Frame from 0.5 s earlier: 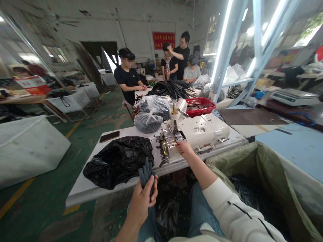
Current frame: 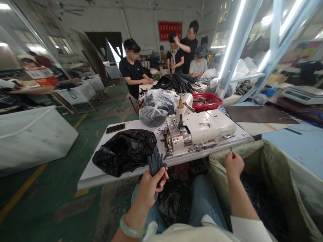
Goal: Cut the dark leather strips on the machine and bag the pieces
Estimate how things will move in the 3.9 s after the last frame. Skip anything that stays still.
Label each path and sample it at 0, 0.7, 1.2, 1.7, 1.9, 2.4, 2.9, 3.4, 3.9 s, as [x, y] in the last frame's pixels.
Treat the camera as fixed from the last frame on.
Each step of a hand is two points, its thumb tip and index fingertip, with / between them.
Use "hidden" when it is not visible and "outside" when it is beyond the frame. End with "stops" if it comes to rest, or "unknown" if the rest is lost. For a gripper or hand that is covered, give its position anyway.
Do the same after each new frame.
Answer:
small bunch of dark leather strips: [156, 163] [155, 169] [157, 170] [159, 170] [152, 165] [143, 165] [148, 165] [161, 166] [153, 171]
dark leather strip: hidden [173, 171] [179, 170] [172, 174] [169, 173] [181, 137] [208, 137] hidden hidden
left hand: [166, 168]/[166, 171] [165, 176]/[168, 181] [168, 177]/[165, 181] [169, 176]/[167, 182] [163, 171]/[164, 178] [150, 168]/[153, 166] [155, 168]/[158, 170] [170, 169]/[169, 168] [161, 173]/[159, 177]
right hand: [225, 148]/[226, 149] [182, 159]/[181, 162] [190, 174]/[188, 159] [174, 179]/[170, 167] [174, 174]/[169, 172] [180, 136]/[182, 140] [207, 136]/[203, 139] [172, 165]/[168, 167] [175, 157]/[171, 160]

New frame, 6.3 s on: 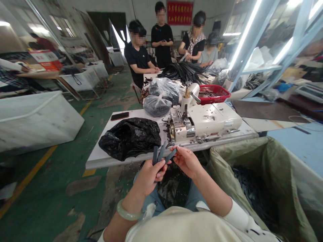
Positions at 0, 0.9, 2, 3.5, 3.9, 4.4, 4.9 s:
small bunch of dark leather strips: [158, 155] [159, 153] [168, 153] [161, 156] [158, 152] [156, 154] [164, 155]
dark leather strip: [171, 156] [183, 132] hidden hidden hidden hidden hidden
dark leather strip: hidden hidden hidden [179, 150] [185, 128] [190, 121] hidden
left hand: [166, 161]/[169, 164] [165, 155]/[167, 159] [176, 157]/[174, 159] [172, 160]/[166, 166] [163, 154]/[165, 157] [165, 156]/[163, 158] [171, 156]/[169, 162]
right hand: [178, 147]/[175, 148] [181, 132]/[181, 137] [216, 144]/[212, 146] [181, 151]/[177, 149] [182, 128]/[182, 134] [188, 123]/[188, 127] [206, 153]/[203, 150]

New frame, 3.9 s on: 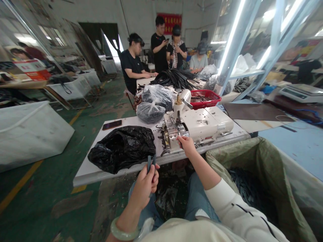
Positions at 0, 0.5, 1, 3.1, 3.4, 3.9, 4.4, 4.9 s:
small bunch of dark leather strips: [151, 163] [150, 165] [158, 166] [150, 163] [154, 165] [156, 171] [154, 172] [157, 169]
dark leather strip: [179, 134] [184, 128] hidden hidden hidden hidden hidden hidden
dark leather strip: hidden hidden hidden hidden hidden [164, 174] [171, 166] [177, 139]
left hand: [157, 165]/[159, 168] [159, 167]/[157, 169] [165, 167]/[164, 173] [155, 166]/[158, 168] [158, 169]/[163, 168] [162, 174]/[167, 176] [167, 176]/[163, 180] [163, 172]/[167, 175]
right hand: [176, 135]/[176, 141] [182, 129]/[182, 134] [201, 160]/[198, 156] unknown

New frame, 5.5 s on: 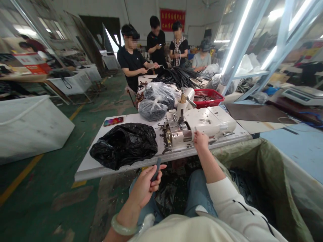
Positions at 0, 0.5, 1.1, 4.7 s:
small bunch of dark leather strips: [157, 169] [171, 169] [168, 166] hidden
left hand: [159, 165]/[164, 167] [160, 157]/[178, 168] [160, 170]/[159, 168] [141, 140]/[143, 133]
right hand: [195, 127]/[195, 133] [208, 157]/[204, 152] [177, 167]/[178, 162] [145, 142]/[148, 134]

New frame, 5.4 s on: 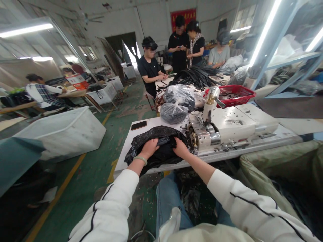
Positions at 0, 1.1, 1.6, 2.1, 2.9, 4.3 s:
large bunch of dark leather strips: [163, 142] [161, 167] [179, 175] [187, 173] [183, 171] [187, 176]
dark leather strip: hidden [180, 155] [195, 167] [199, 167] [226, 133] hidden
left hand: [158, 147]/[159, 143] [169, 163]/[168, 165] [188, 168]/[184, 170] [196, 167]/[192, 175] [193, 169]/[191, 175] [197, 172]/[195, 179]
right hand: [174, 149]/[174, 137] [189, 147]/[186, 151] [208, 170]/[205, 167] [207, 168]/[206, 176] [227, 132]/[225, 137] [219, 170]/[214, 166]

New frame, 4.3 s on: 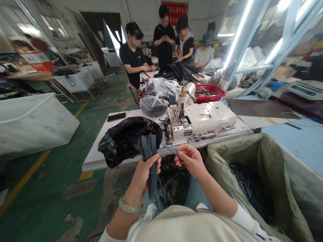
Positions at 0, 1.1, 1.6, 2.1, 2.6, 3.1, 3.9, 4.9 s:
large bunch of dark leather strips: [151, 159] [144, 155] [143, 154] [157, 154] [157, 161] [148, 158] [148, 156] [148, 155]
dark leather strip: [171, 149] [183, 128] [188, 120] hidden hidden hidden hidden hidden
dark leather strip: hidden hidden hidden hidden [166, 145] [169, 149] [164, 152] hidden
left hand: [160, 155]/[158, 162] [153, 151]/[151, 154] [152, 149]/[150, 153] [166, 152]/[164, 159] [166, 160]/[165, 162] [159, 155]/[157, 159] [158, 152]/[156, 156] [157, 150]/[157, 156]
right hand: [179, 153]/[176, 151] [181, 127]/[182, 132] [190, 122]/[190, 127] [206, 141]/[206, 141] [163, 145]/[168, 153] [183, 140]/[182, 144] [168, 156]/[169, 158] [228, 139]/[232, 141]

